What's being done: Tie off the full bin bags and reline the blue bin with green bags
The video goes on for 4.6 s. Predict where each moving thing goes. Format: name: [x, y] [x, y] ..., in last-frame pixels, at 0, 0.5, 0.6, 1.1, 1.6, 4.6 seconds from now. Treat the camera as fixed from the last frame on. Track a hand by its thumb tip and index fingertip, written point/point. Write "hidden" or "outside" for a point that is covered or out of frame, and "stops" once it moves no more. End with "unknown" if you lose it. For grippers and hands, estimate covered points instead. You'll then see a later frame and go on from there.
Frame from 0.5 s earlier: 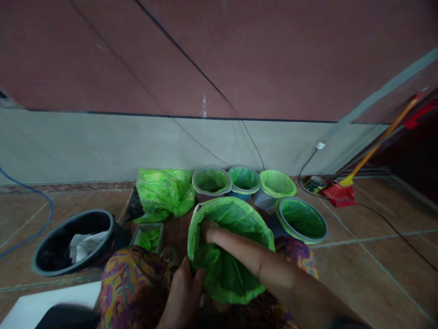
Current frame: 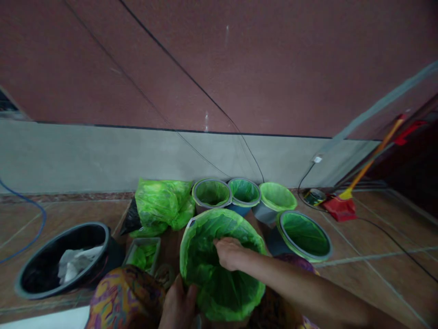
green bin liner: [222, 265] [226, 265] [225, 267] [220, 268] [220, 267] [204, 238]
small blue bin: [222, 269] [227, 269] [226, 271] [221, 272] [221, 271] [204, 243]
grey bin rim ring: [211, 193] [211, 193] [211, 193] [211, 193] [211, 193] [202, 223]
left hand: [194, 280]/[195, 282] [199, 281]/[201, 282] [198, 282]/[199, 283] [194, 284]/[196, 288] [193, 284]/[194, 289] [173, 218]/[179, 222]
right hand: [225, 257]/[218, 248] [229, 251]/[223, 239] [229, 250]/[224, 242] [237, 221]/[237, 220] [237, 220]/[237, 223] [225, 230]/[225, 234]

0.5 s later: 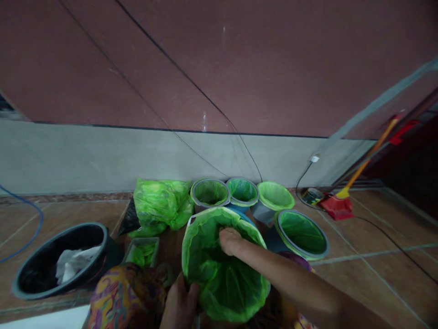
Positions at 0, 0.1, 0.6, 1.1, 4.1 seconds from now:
green bin liner: [224, 265] [223, 267] [218, 268] [218, 267] [203, 238]
small blue bin: [224, 269] [223, 271] [218, 272] [219, 271] [203, 243]
grey bin rim ring: [210, 193] [210, 193] [210, 193] [210, 193] [200, 223]
left hand: [197, 281]/[199, 282] [196, 282]/[197, 283] [192, 284]/[194, 288] [191, 284]/[192, 289] [171, 219]/[178, 222]
right hand: [228, 251]/[221, 240] [227, 251]/[222, 242] [235, 221]/[235, 220] [235, 220]/[235, 223] [224, 230]/[223, 234]

